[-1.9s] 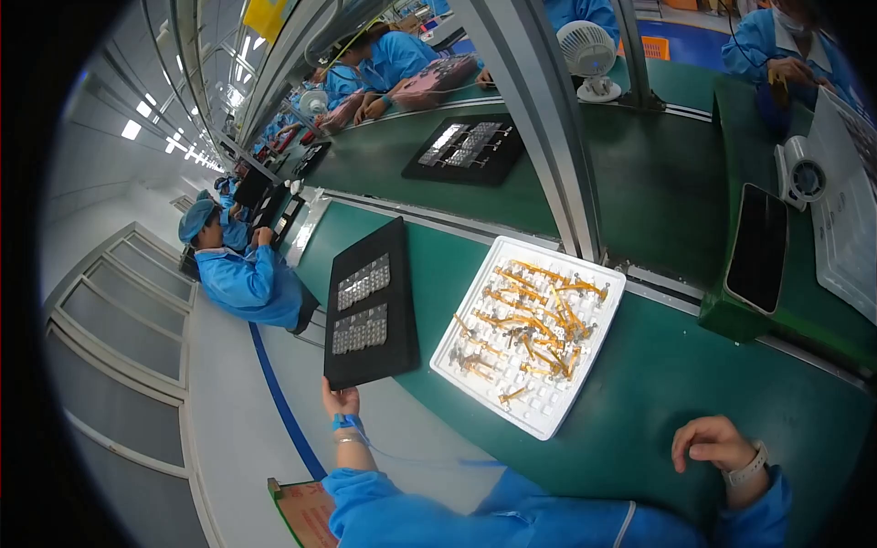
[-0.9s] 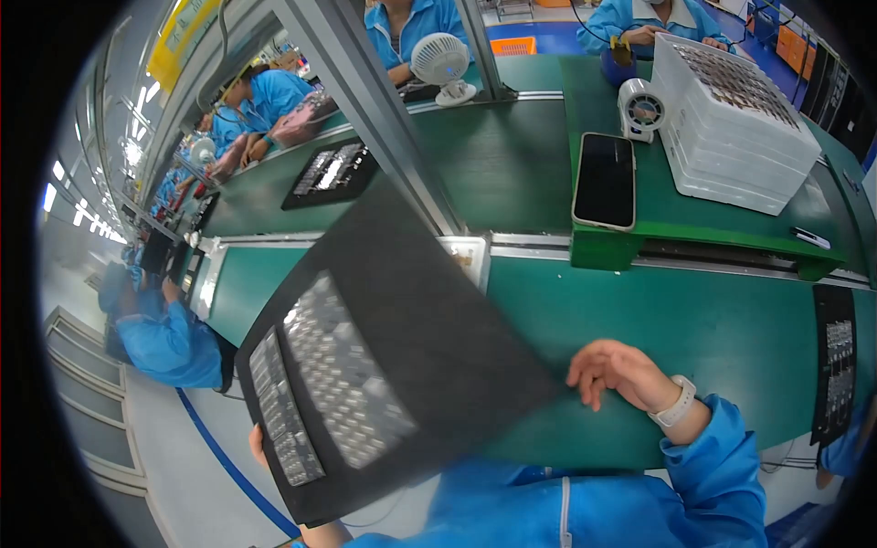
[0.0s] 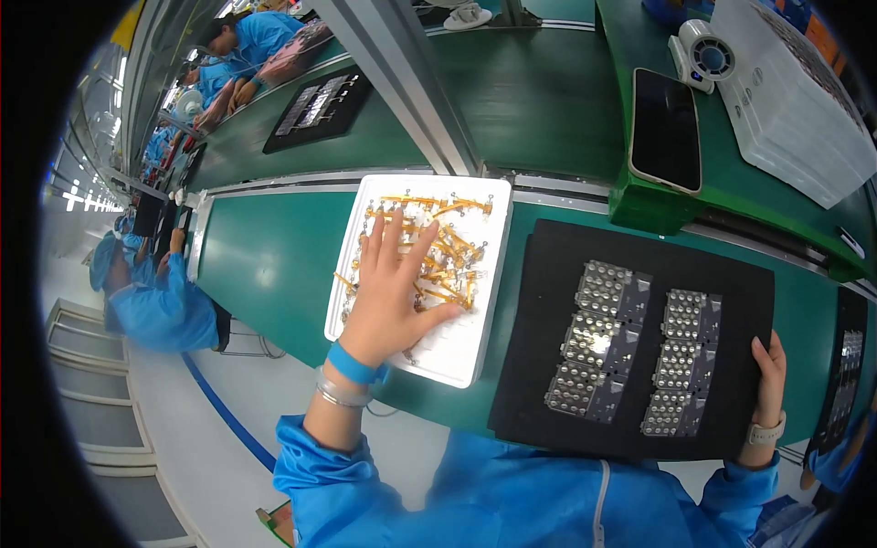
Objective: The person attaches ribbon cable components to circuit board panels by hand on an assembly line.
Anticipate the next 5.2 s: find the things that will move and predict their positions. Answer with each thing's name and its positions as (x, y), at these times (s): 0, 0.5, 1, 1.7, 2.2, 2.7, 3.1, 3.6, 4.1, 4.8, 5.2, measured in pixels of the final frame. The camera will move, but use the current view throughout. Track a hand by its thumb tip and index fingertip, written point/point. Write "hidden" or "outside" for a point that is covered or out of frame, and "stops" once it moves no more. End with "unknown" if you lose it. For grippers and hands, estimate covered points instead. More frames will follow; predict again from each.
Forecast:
black foam mat with circuit board panels: (641, 345) (632, 357) (623, 357) (635, 343) stops
bunch of orange ribbon cables: hidden (413, 265) (553, 356) (594, 368) (612, 362) stops
orange ribbon cable: hidden hidden hidden hidden hidden (622, 382) (629, 367) (647, 327) (643, 326) (644, 322) (659, 317)
orange ribbon cable: hidden hidden hidden hidden (584, 312) (584, 312) hidden hidden hidden hidden (564, 326)
left hand: (453, 308)/(431, 230) (421, 274)/(418, 268) (532, 362)/(538, 348) (556, 338)/(562, 325) (580, 392)/(593, 372) (617, 396)/(631, 367) (628, 399)/(638, 362) (576, 329)/(585, 306) (595, 353)/(617, 316) (598, 348)/(627, 317) (546, 323)/(539, 319)
right hand: (757, 342)/(754, 316) (757, 335)/(752, 317) (759, 320)/(756, 303) (639, 383)/(638, 360) (641, 338)/(629, 321) (642, 374)/(625, 390) (644, 368)/(636, 368) (652, 333)/(661, 341) (651, 324)/(662, 336) (650, 323)/(662, 330) (686, 315)/(689, 312)

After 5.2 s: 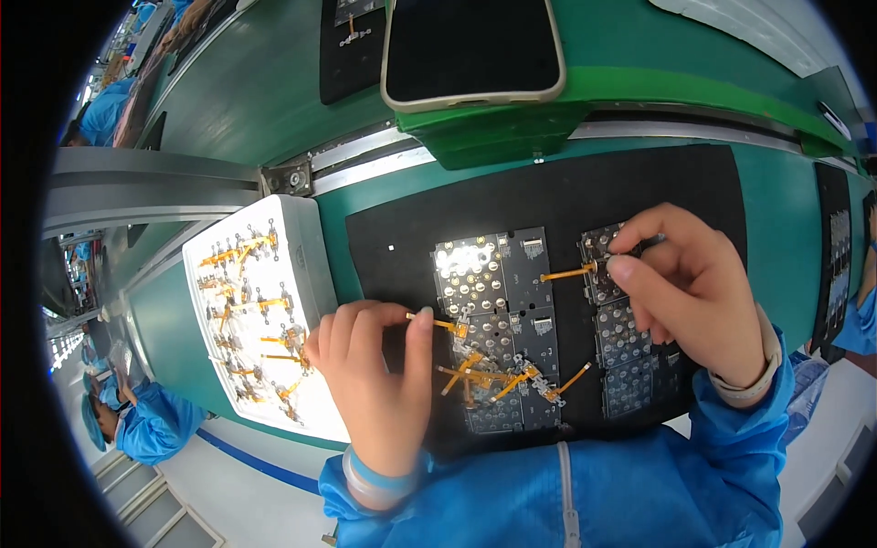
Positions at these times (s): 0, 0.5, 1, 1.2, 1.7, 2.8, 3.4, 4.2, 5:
orange ribbon cable: (438, 323) (595, 455) (557, 418) (571, 361) (568, 344) stops
orange ribbon cable: hidden hidden hidden hidden hidden (621, 416) (578, 415) (576, 400) (576, 400)
left hand: (420, 321)/(405, 324) (571, 488)/(588, 471) (515, 424)/(518, 410) (460, 409)/(462, 381) (497, 389)/(520, 348) (589, 445)/(610, 433) (483, 443)/(499, 430) (511, 440)/(539, 404) (532, 458)/(537, 443)
right hand: (614, 268)/(620, 254) (570, 425)/(561, 463) (564, 434)/(567, 420) (573, 372)/(590, 368) (572, 350)/(593, 353) (613, 377)/(605, 356) (578, 427)/(592, 422) (576, 404)/(593, 405) (579, 452)/(565, 439)

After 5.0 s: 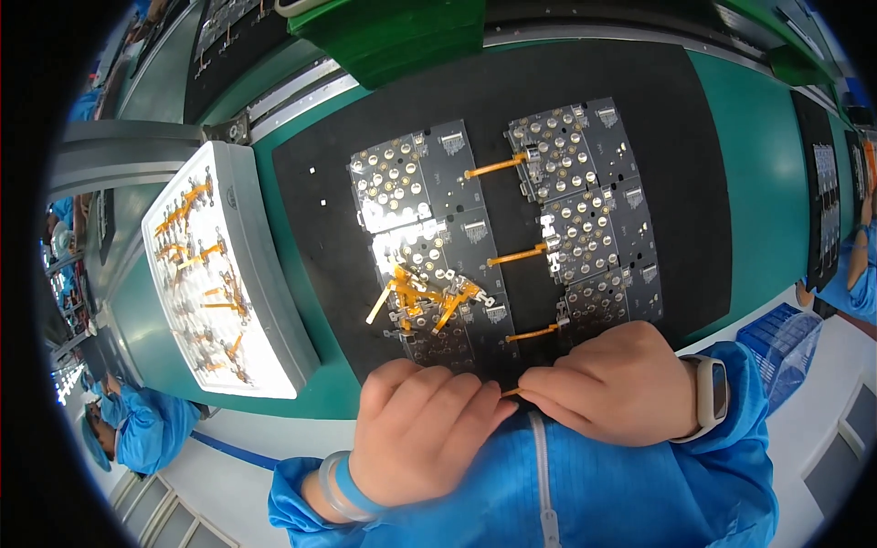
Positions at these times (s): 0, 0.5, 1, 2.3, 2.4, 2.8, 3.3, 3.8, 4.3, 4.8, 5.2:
orange ribbon cable: (513, 392) (554, 357) (619, 145) (637, 150) (634, 148) (626, 167) stops
orange ribbon cable: hidden hidden hidden hidden (375, 310) (381, 305) (595, 315) (613, 308) (621, 321) (634, 304) (625, 257)
left hand: (494, 411)/(491, 390) (513, 399)/(520, 375) (520, 257)/(532, 187) (367, 280)/(368, 244) (345, 326)/(336, 304) (357, 344)/(350, 322) (559, 349)/(581, 314) (579, 346)/(601, 312) (597, 349)/(614, 321) (585, 343)/(602, 318) (594, 403)/(614, 384)
right hand: (547, 402)/(528, 384) (589, 353)/(583, 354) (627, 156)/(633, 142) (650, 160)/(650, 135) (654, 150)/(654, 129) (666, 220)/(662, 195) (614, 331)/(617, 312) (631, 325)/(636, 315) (638, 330)/(637, 313) (644, 323)/(643, 308) (634, 269)/(639, 256)

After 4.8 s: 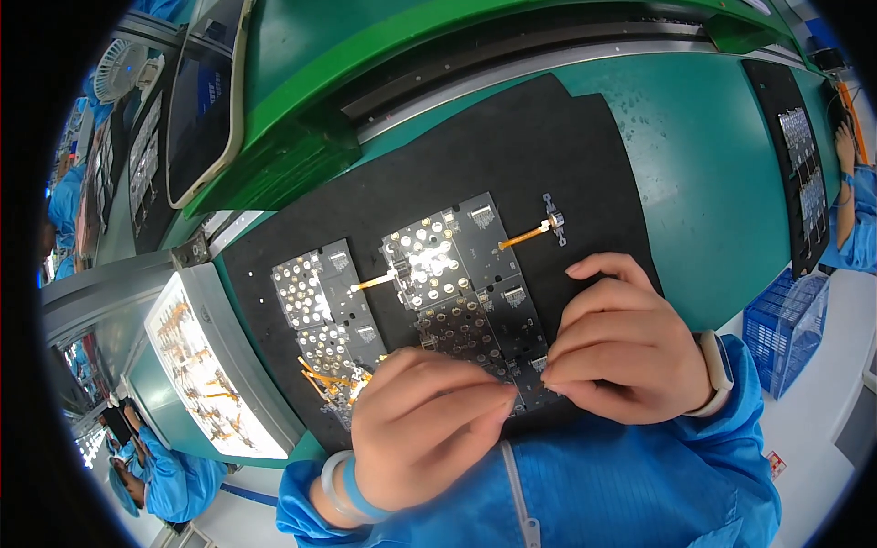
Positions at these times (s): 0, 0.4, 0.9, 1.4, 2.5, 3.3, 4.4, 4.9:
orange ribbon cable: (545, 373) (544, 319) (543, 321) (541, 321) (539, 322) hidden (552, 296) (552, 296)
orange ribbon cable: hidden hidden hidden hidden hidden (398, 394) (571, 366) (559, 372)
left hand: (499, 412)/(507, 393) (536, 451)/(550, 436) (490, 389)/(504, 336) (487, 388)/(504, 335) (498, 387)/(514, 327) (402, 435)/(392, 426) (280, 409)/(277, 405) (504, 421)/(525, 383)
right hand: (560, 388)/(552, 379) (558, 327)/(556, 318) (557, 327)/(558, 320) (558, 328)/(557, 324) (560, 326)/(557, 322) (539, 410)/(523, 400) (583, 364)/(580, 357) (569, 375)/(570, 371)

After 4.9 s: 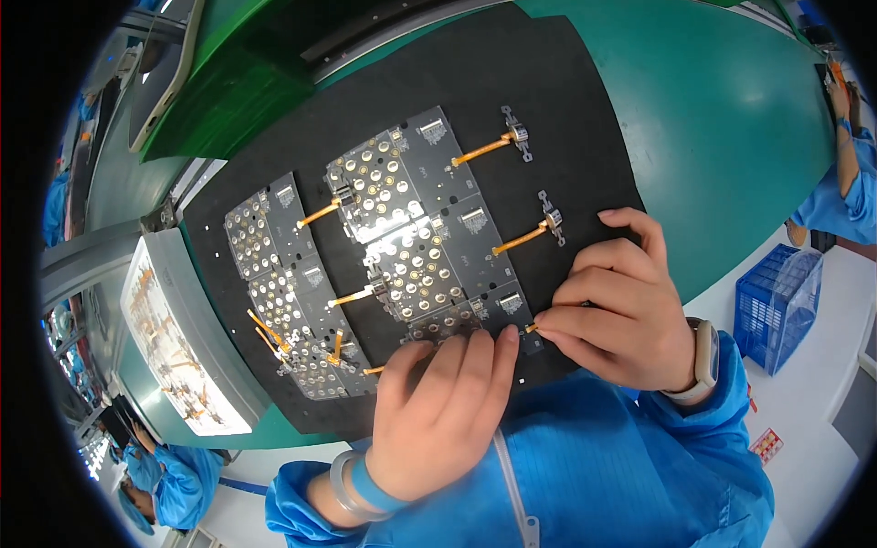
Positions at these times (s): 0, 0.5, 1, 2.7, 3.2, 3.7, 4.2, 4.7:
black foam mat with circuit board panels: (343, 258) (343, 258) (343, 258) (543, 222) (737, 183) (710, 204) (716, 196) (783, 144)
orange ribbon cable: (539, 326) (534, 327) (533, 327) (814, 325) (814, 325) (814, 325) (814, 325) hidden
orange ribbon cable: hidden hidden hidden (373, 365) (373, 365) (544, 287) (509, 295) (471, 302)
left hand: (480, 385)/(500, 340) (476, 387)/(502, 336) (479, 385)/(502, 336) (330, 362)/(316, 360) (420, 353)/(404, 310) (493, 312)/(503, 287) (485, 342)/(483, 339) (443, 335)/(440, 326)
right hand: (551, 332)/(551, 325) (547, 335)/(549, 326) (549, 334)/(548, 325) (763, 199)/(737, 158) (822, 266)/(805, 237) (808, 251)/(780, 213) (799, 267)/(779, 235) (815, 244)/(817, 244)

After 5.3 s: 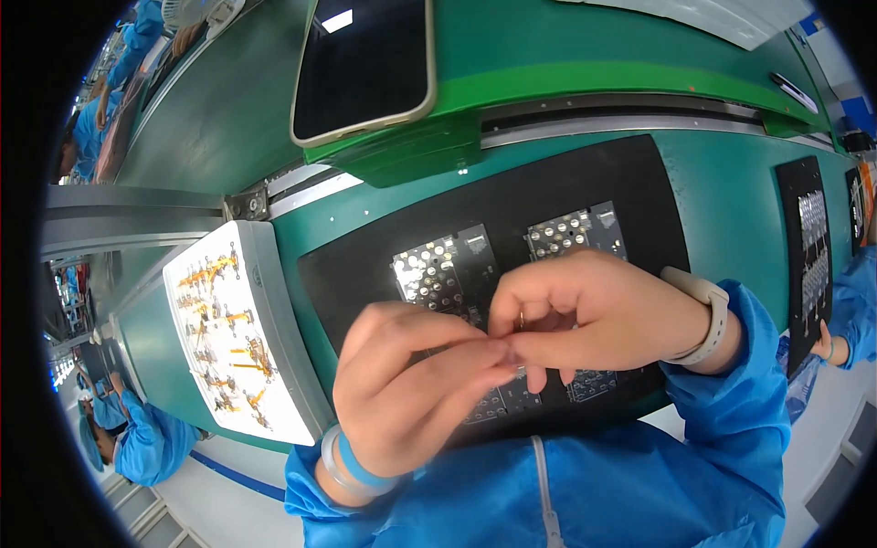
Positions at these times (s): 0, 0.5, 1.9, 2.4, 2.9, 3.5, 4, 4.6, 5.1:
orange ribbon cable: (515, 349) (511, 270) (515, 261) stops
orange ribbon cable: hidden (439, 386) hidden (523, 410) (522, 389) (526, 331) (525, 333) (540, 326) (536, 321)
orange ribbon cable: (381, 382) (381, 382) (381, 382) (381, 382) (381, 382) (381, 382) (381, 382) (398, 390) hidden
left hand: (499, 377)/(496, 353) (425, 320)/(421, 286) (457, 408)/(448, 394) (503, 430)/(493, 412) (502, 411)/(501, 391) (522, 431)/(522, 407) (478, 388)/(495, 341) (384, 375)/(373, 392) (435, 399)/(422, 402)
right hand: (512, 354)/(510, 356) (515, 280)/(533, 280) (553, 284)/(554, 260) (535, 424)/(539, 409) (536, 395)/(546, 383) (530, 335)/(548, 332) (531, 335)/(551, 335) (572, 333)/(575, 305) (552, 396)/(546, 371)

